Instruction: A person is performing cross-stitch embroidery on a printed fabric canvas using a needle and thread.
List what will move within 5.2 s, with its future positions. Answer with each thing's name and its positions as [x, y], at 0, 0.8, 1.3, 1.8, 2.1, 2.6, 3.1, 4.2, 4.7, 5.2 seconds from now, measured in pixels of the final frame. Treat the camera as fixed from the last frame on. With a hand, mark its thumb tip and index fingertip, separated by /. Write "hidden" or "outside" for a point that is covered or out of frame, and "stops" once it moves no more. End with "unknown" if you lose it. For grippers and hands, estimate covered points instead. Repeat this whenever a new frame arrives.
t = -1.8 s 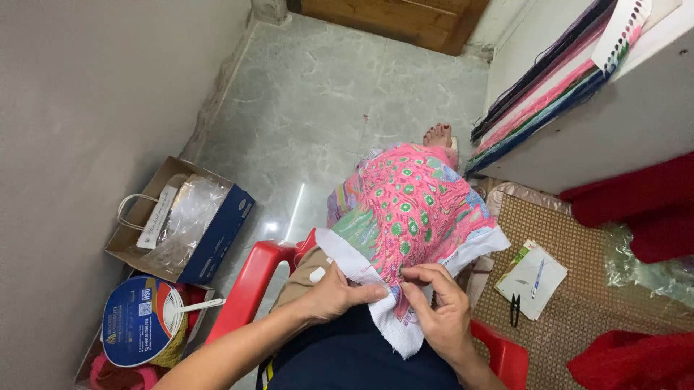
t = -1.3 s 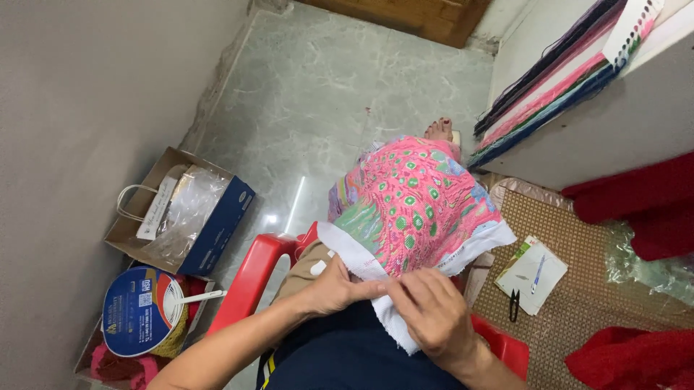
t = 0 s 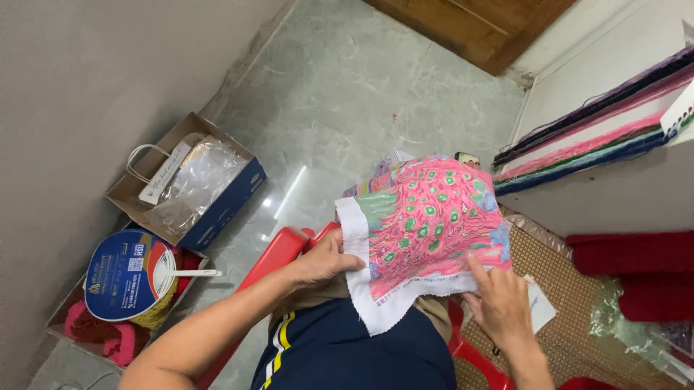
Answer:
pink patterned cross-stitch canvas: [421, 230] [435, 241] [433, 224] [433, 222] [432, 224] [432, 222] [432, 223] [430, 224] [435, 230] [438, 233]
needle with pink thread: hidden [411, 283] [398, 279] [397, 292] [407, 273] [402, 280] [403, 280] [452, 355] [487, 285] [528, 206]
left hand: [365, 264]/[378, 244] [396, 270]/[396, 271] [392, 278]/[397, 261] [398, 289]/[400, 280] [397, 289]/[405, 274] [395, 284]/[407, 275] [394, 284]/[407, 276] [407, 281]/[411, 276] [418, 266]/[411, 248] [408, 267]/[416, 251]
right hand: [467, 295]/[470, 257] [506, 351]/[507, 304] [402, 282]/[405, 279] [401, 297]/[400, 301] [414, 272]/[416, 270] [418, 288]/[411, 276] [416, 286]/[409, 276] [478, 369]/[477, 388] unknown

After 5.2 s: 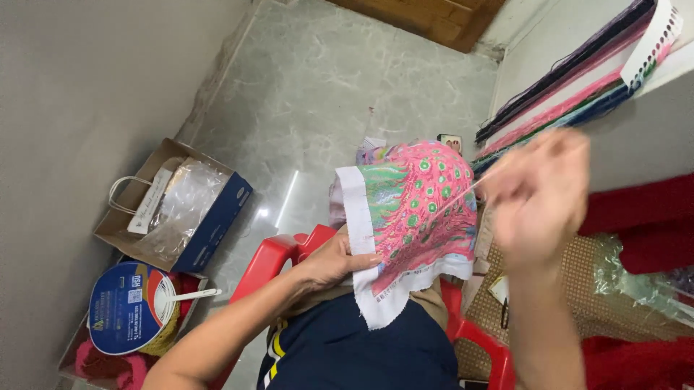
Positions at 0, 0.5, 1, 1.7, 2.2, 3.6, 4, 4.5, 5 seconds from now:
needle with pink thread: [477, 184] [394, 263] [390, 259] [390, 259] [388, 246] [391, 256] stops
left hand: [381, 260]/[389, 243] [386, 268]/[393, 257] [382, 266]/[393, 253] [383, 266]/[391, 255] [381, 262]/[391, 246] [383, 262]/[390, 257] [385, 262]/[390, 254] [386, 262]/[390, 258] [385, 262]/[390, 260]
right hand: [521, 166]/[529, 156] [411, 266]/[398, 257] [410, 266]/[396, 255] [409, 269]/[395, 255] [405, 252]/[392, 245] [412, 263]/[397, 252] stops

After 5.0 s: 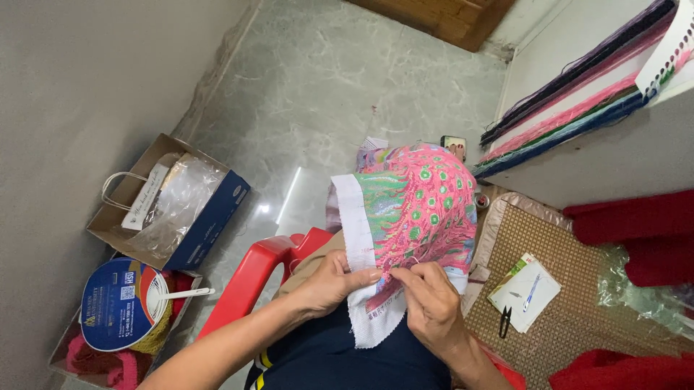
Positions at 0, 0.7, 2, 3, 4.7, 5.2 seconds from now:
pink patterned cross-stitch canvas: [404, 224] [407, 225] [406, 228] [404, 228] [389, 228] [389, 228]
needle with pink thread: [388, 272] [389, 272] [390, 284] [390, 279] [369, 239] [371, 236]
left hand: [380, 276]/[385, 274] [383, 276]/[388, 268] [383, 286]/[390, 281] [381, 284]/[381, 289] [316, 229]/[298, 195] unknown
right hand: [407, 278]/[394, 269] [398, 282]/[392, 270] [404, 297]/[395, 282] [406, 284]/[396, 277] [378, 244]/[371, 240] [377, 242]/[372, 236]

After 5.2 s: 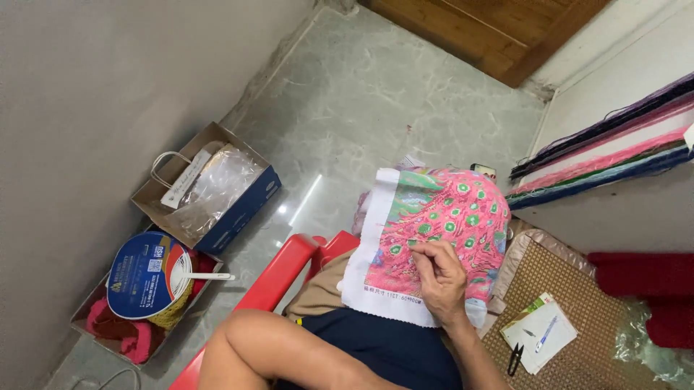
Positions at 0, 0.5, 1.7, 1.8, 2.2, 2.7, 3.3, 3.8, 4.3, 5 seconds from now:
needle with pink thread: [411, 247] [412, 248] [392, 261] [395, 251] [398, 263] stops
right hand: [416, 254]/[412, 247] [418, 255]/[414, 250] [401, 266]/[394, 260] [407, 260]/[399, 252] [413, 270]/[402, 262] stops

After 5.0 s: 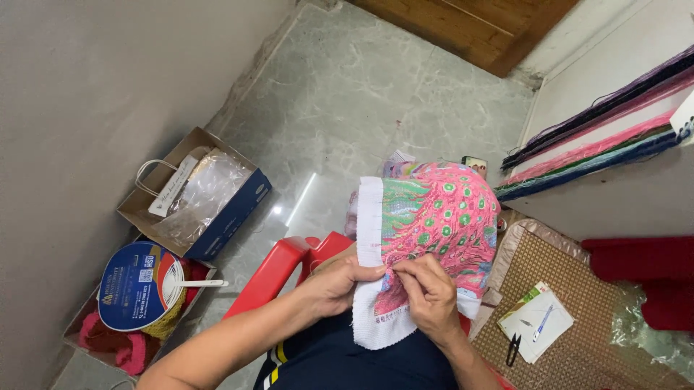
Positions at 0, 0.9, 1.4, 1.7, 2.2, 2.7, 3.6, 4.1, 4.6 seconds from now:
right hand: [401, 271]/[393, 266] [405, 276]/[398, 271] [405, 276]/[399, 272] [407, 278]/[399, 272] [407, 279]/[401, 273] stops

